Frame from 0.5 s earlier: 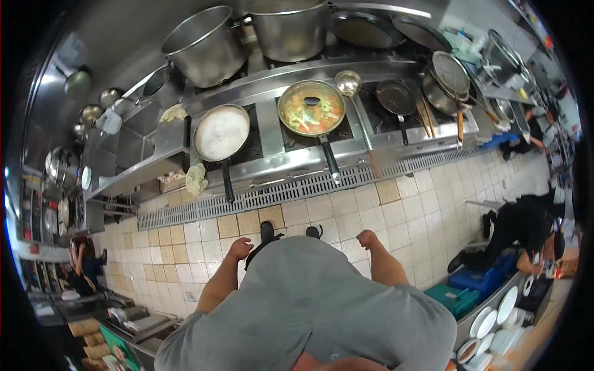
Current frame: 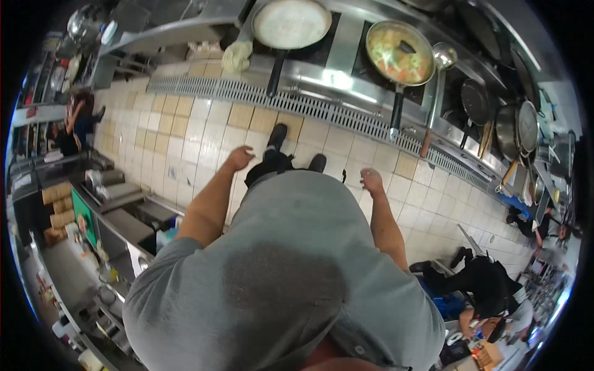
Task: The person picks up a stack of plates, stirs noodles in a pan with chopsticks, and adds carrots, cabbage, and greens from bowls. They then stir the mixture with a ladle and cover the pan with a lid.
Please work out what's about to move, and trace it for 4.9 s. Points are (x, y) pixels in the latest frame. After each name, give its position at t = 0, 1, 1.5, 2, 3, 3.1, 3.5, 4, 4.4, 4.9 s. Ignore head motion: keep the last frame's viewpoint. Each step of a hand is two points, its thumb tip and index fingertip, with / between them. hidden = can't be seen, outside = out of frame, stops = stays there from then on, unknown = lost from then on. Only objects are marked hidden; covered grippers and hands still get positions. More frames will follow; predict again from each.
left hand: (254, 156)/(251, 148) (235, 184)/(234, 179) (245, 172)/(245, 167) (240, 174)/(239, 168) (224, 125)/(222, 122) (216, 123)/(215, 120) (189, 132)/(188, 130) (228, 105)/(226, 104) (274, 113)/(270, 111) (326, 99)/(321, 98)
right hand: (361, 173)/(360, 171) (361, 161)/(360, 162) (375, 194)/(374, 197) (364, 179)/(364, 185) (360, 111)/(365, 110) (368, 90)/(373, 91) (376, 86)/(378, 88) (363, 200)/(365, 201) (414, 196)/(417, 194) (398, 184)/(396, 182)

